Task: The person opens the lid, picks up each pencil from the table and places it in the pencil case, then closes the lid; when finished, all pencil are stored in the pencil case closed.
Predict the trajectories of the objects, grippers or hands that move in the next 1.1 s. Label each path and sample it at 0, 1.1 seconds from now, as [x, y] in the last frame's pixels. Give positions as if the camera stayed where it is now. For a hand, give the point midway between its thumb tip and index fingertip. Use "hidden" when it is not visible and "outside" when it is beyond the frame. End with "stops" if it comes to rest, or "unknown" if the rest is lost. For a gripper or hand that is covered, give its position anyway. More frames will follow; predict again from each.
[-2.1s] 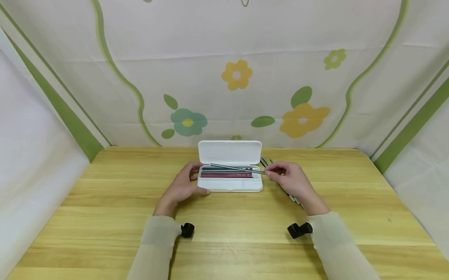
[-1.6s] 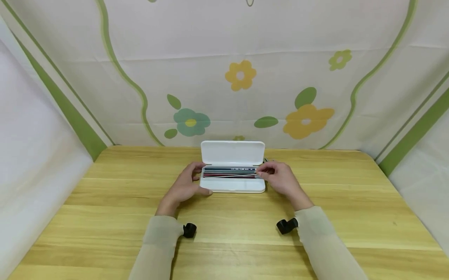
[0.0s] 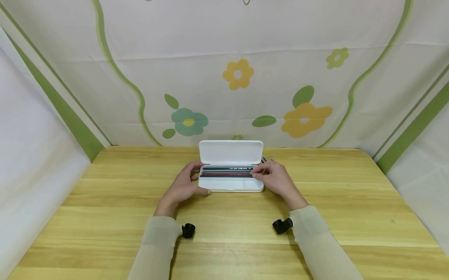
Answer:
right hand: [254, 176] [278, 179]

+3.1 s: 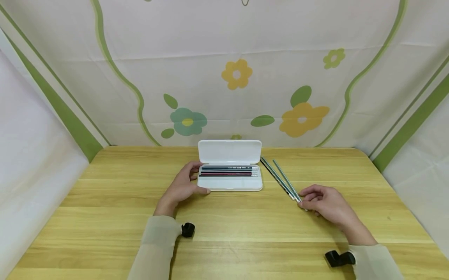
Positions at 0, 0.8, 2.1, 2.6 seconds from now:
green pencil: [290, 184] [290, 183] [290, 179] [290, 174]

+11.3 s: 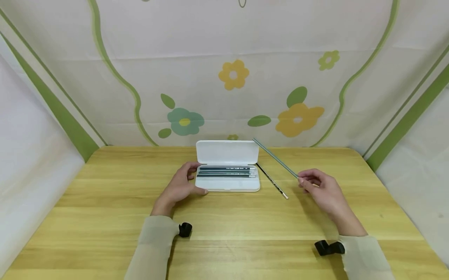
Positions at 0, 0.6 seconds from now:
green pencil: [278, 160] [254, 157]
right hand: [300, 177] [282, 167]

